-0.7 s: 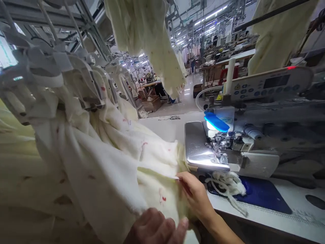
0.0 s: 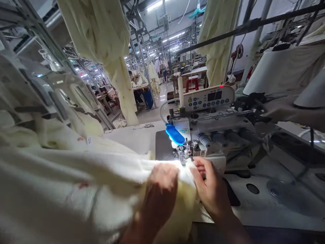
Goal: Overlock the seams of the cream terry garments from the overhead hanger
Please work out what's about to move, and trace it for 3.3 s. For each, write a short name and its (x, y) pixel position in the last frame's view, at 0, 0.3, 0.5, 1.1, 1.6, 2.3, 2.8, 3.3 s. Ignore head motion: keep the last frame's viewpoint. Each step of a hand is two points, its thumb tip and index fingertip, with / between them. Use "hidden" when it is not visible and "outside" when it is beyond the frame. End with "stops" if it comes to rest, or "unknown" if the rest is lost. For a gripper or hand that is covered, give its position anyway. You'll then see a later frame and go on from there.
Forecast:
cream terry garment: (86, 193) (100, 192) (102, 189) (104, 185) (107, 187) (106, 193) (106, 197) (107, 194)
left hand: (173, 175)/(176, 179) (193, 188)/(191, 199) (184, 174)/(180, 186) (175, 163)/(173, 169) (187, 202)/(193, 193) (189, 215)/(199, 211) (195, 228)/(201, 218) (188, 206)/(195, 194)
right hand: (196, 170)/(195, 163) (212, 197)/(198, 203) (195, 185)/(193, 190) (188, 178)/(184, 174) (196, 199)/(197, 186) (195, 214)/(202, 225) (212, 218)/(215, 226) (217, 216)/(203, 213)

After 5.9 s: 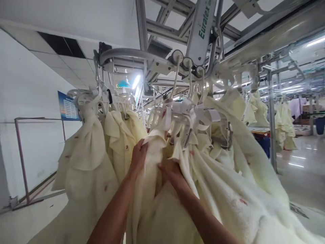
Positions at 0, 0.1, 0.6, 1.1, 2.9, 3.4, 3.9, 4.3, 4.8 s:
cream terry garment: (152, 180) (149, 178) (124, 190) (121, 197) (56, 212) outside outside (222, 240) outside
left hand: (148, 143)/(151, 144) (148, 139)/(151, 140) (119, 161)/(120, 156) (118, 165)/(120, 157) unknown
right hand: (157, 166)/(161, 154) (150, 173)/(163, 155) (138, 188)/(135, 193) (149, 164)/(148, 165) outside outside unknown

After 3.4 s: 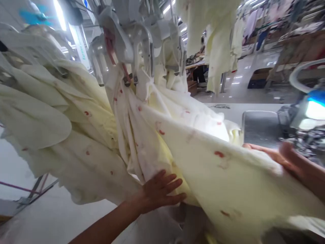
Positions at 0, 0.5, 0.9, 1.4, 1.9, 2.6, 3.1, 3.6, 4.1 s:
cream terry garment: (203, 166) (198, 152) (187, 135) (204, 137) (206, 129) (204, 129) (219, 135) (217, 139) (215, 139)
left hand: (165, 188)/(169, 185) (255, 197)/(250, 197) (279, 150)/(265, 149) outside (296, 148)/(282, 153) (289, 146)/(286, 150) (304, 185)/outside outside outside
right hand: (261, 147)/(242, 156) (277, 155)/(271, 162) outside outside outside outside/(318, 160) (319, 192)/(321, 185) outside outside

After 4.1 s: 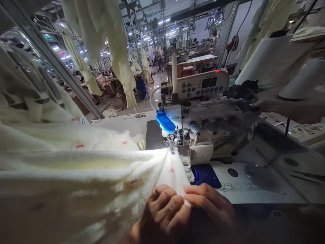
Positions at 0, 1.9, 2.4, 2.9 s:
cream terry garment: hidden hidden outside (36, 185)

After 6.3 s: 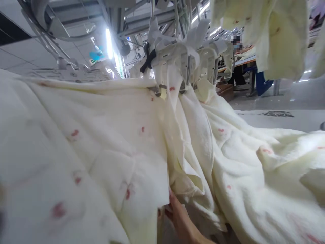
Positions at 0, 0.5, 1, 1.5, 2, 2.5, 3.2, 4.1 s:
cream terry garment: (96, 159) (82, 154) (259, 199) (224, 163) (233, 152) (250, 153) (245, 153) (271, 163)
right hand: (168, 190)/(154, 190) (155, 162)/(146, 165) unknown

